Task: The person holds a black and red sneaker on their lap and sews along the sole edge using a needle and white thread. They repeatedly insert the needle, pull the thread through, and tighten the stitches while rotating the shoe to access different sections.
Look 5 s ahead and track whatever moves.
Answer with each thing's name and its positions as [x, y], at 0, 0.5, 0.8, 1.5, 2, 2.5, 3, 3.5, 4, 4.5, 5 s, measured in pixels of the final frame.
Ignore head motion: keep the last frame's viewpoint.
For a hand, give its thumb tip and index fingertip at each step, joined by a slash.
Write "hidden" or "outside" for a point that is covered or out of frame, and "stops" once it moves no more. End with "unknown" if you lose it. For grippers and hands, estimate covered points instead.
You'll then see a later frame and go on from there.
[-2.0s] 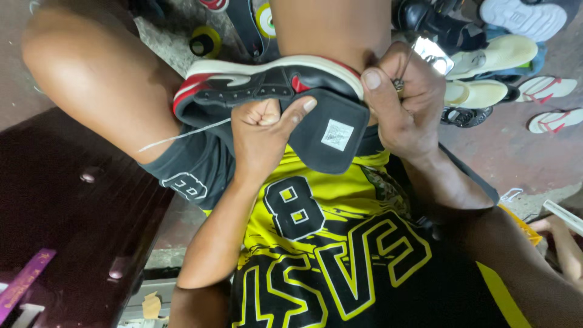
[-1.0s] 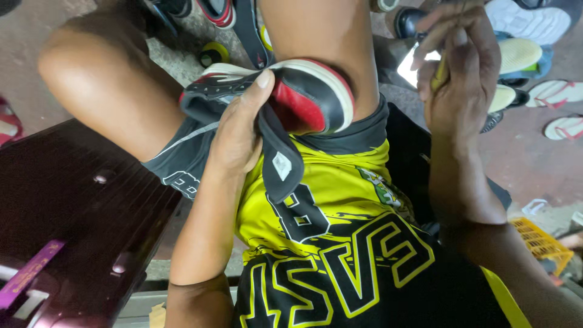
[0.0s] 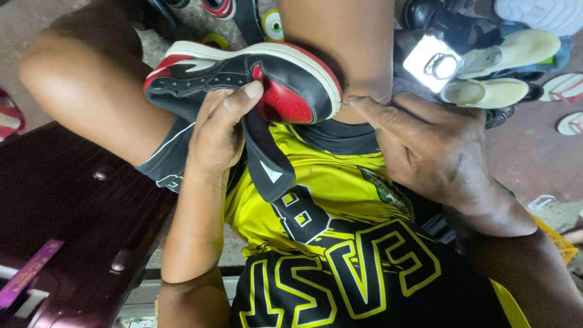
black and red sneaker: [246, 84] [243, 73] [235, 67] [236, 77] [248, 68] [265, 67] [264, 79] [252, 79] [261, 75] [264, 67] [246, 60]
sewing awl with yellowish handle: [350, 103] [357, 82] [360, 85] [371, 94] [371, 94] [382, 87] [391, 81] [362, 70] [374, 66] [435, 53] hidden
white thread: [171, 140] [190, 120] [187, 117] [193, 124] [220, 135] [184, 142] hidden hidden hidden [408, 56] [396, 75]
left hand: [253, 88]/[278, 73] [319, 96]/[316, 88] [296, 87]/[293, 91] [203, 149]/[176, 128] [194, 144]/[196, 150] [281, 91]/[285, 80] [276, 120]/[285, 80] [275, 104]/[284, 72] [276, 99]/[285, 73] [273, 100]/[282, 82] [138, 123]/[122, 96]
right hand: [382, 119]/[361, 99] [377, 100]/[361, 89] [354, 86]/[360, 82] [335, 102]/[334, 47] [262, 142]/[287, 135] [341, 126]/[359, 128] [393, 85]/[406, 78] [364, 74]/[389, 65] [382, 70]/[389, 65] [408, 68]/[482, 44] [445, 75]/[505, 60]

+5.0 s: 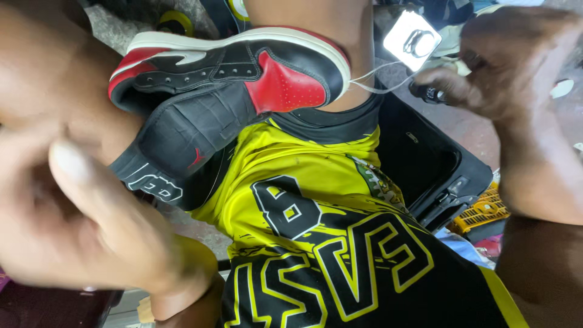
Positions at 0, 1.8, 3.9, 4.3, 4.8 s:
black and red sneaker: [232, 77] [232, 77] [226, 68] [220, 74] [241, 65]
sewing awl with yellowish handle: hidden hidden [390, 67] [387, 66] [382, 77]
white thread: [378, 77] [362, 103] [109, 114] [93, 118] [90, 109]
left hand: [113, 154]/[91, 126] [378, 127]/[357, 22] outside [196, 116]/[186, 82] [199, 88]/[171, 114]

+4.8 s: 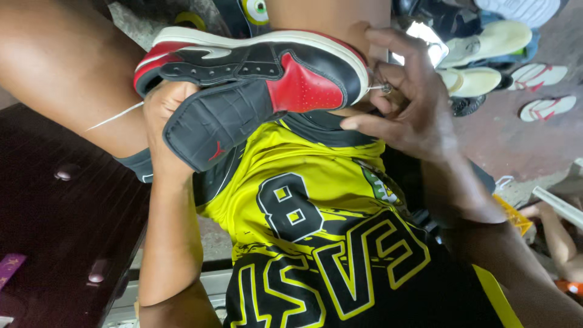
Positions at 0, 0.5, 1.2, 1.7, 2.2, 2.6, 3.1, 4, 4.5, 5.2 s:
black and red sneaker: [253, 75] [251, 81] [217, 63] [240, 93] [309, 67] [266, 123] [219, 156] [241, 154] [242, 158] [217, 160]
sewing awl with yellowish handle: [385, 88] [401, 99] hidden hidden hidden hidden hidden hidden hidden hidden
white thread: [117, 116] [124, 111] [112, 116] [91, 140] [113, 141] [200, 159] [121, 163] [117, 151] [111, 160] [106, 157]
left hand: [214, 96]/[187, 119] [223, 104]/[218, 90] [222, 121]/[196, 114] [161, 82]/[240, 52] [228, 112]/[299, 61] [71, 227]/[80, 186] [34, 127]/outside outside outside outside
right hand: [352, 126]/[374, 54] [356, 111]/[373, 94] [338, 87]/[351, 93] [422, 44]/[420, 24] outside [376, 94]/[340, 51] [405, 188]/[369, 120] [425, 204]/[384, 122] [478, 259]/[426, 151] [438, 212]/[378, 108]

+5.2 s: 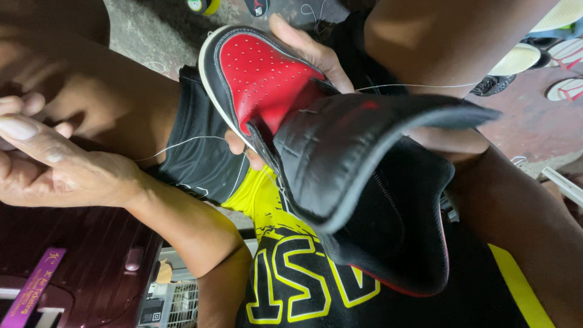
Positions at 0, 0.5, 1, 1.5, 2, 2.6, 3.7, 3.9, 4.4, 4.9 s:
black and red sneaker: [328, 155] [327, 133] [288, 68] [267, 81] [243, 72] [209, 63] [259, 50] [256, 47] [252, 46] [262, 53]
sewing awl with yellowish handle: hidden hidden hidden hidden hidden hidden [442, 37] [438, 43] [432, 51] [448, 48]
white thread: [187, 141] [182, 139] [156, 137] [118, 161] [413, 82] hidden [170, 106] [166, 109] [126, 127] [220, 117]
left hand: [12, 123]/[23, 104] [18, 146]/[26, 119] [200, 162]/[217, 143] [232, 85]/[259, 64] [178, 115]/[200, 82] [151, 139]/[170, 101] [309, 79]/[311, 61] [316, 74]/[318, 54] [243, 100]/[221, 116] [191, 133]/[149, 131]
right hand: [504, 201]/[448, 92] [399, 80]/outside [430, 3]/outside [462, 48]/outside outside [381, 86]/[373, 91] [409, 19]/[406, 40] [411, 10]/[412, 23] [408, 29]/[410, 28] [427, 33]/[430, 28]

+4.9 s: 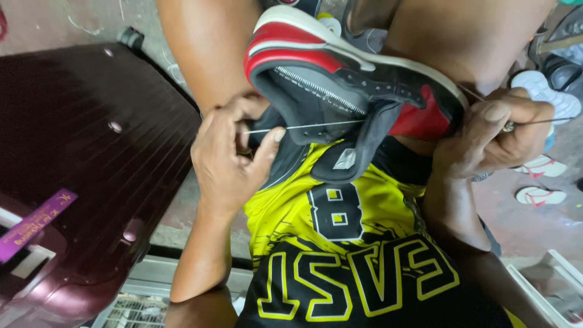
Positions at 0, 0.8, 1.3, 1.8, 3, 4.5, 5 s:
black and red sneaker: [351, 89] [358, 78] [354, 82] [347, 67] [342, 52] [356, 54] [380, 57]
sewing awl with yellowish handle: [508, 126] [514, 127] [500, 119] [488, 131] [454, 120] hidden [538, 109]
white thread: [305, 126] [321, 106] [315, 105] [296, 97] [281, 86] [336, 80] [276, 112]
left hand: [281, 129]/[251, 116] [281, 90]/[245, 131] [277, 92]/[240, 116] [400, 83]/[382, 84] [374, 95]/[329, 90] [355, 87]/[335, 71] [205, 99]/[198, 96]
right hand: [501, 110]/[492, 109] [507, 108]/[494, 113] [492, 95]/[486, 98] [515, 100]/[508, 106] [472, 132]/[468, 112] [481, 111]/[480, 111] [506, 99]/[514, 99]

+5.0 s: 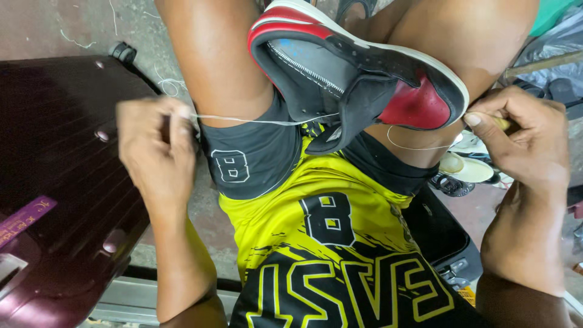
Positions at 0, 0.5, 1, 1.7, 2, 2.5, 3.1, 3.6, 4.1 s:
black and red sneaker: [355, 73] [355, 73] [339, 76] [308, 80] [309, 81] [313, 76] [315, 75] [316, 76] [411, 78]
sewing awl with yellowish handle: [497, 123] [474, 127] [490, 139] [426, 121] [437, 122] [447, 121] [452, 118] [465, 116] [495, 150]
white thread: [255, 120] [284, 127] [232, 102] [221, 106] [214, 106] [215, 107] [213, 104] [438, 120] [438, 135]
left hand: [187, 107]/[179, 104] [244, 138]/[237, 133] [330, 106]/[322, 87] [328, 108]/[342, 82] [326, 101]/[340, 74] [337, 95]/[350, 65] [336, 91]/[346, 70] [328, 87]/[334, 79] [376, 125]/[361, 123]
right hand: [469, 113]/[476, 114] [476, 128]/[476, 122] [463, 132]/[471, 131] [421, 129]/[436, 124] [432, 127]/[452, 124] [441, 127]/[459, 118] [454, 125]/[469, 108] [451, 130]/[509, 128] [456, 148]/[501, 163]

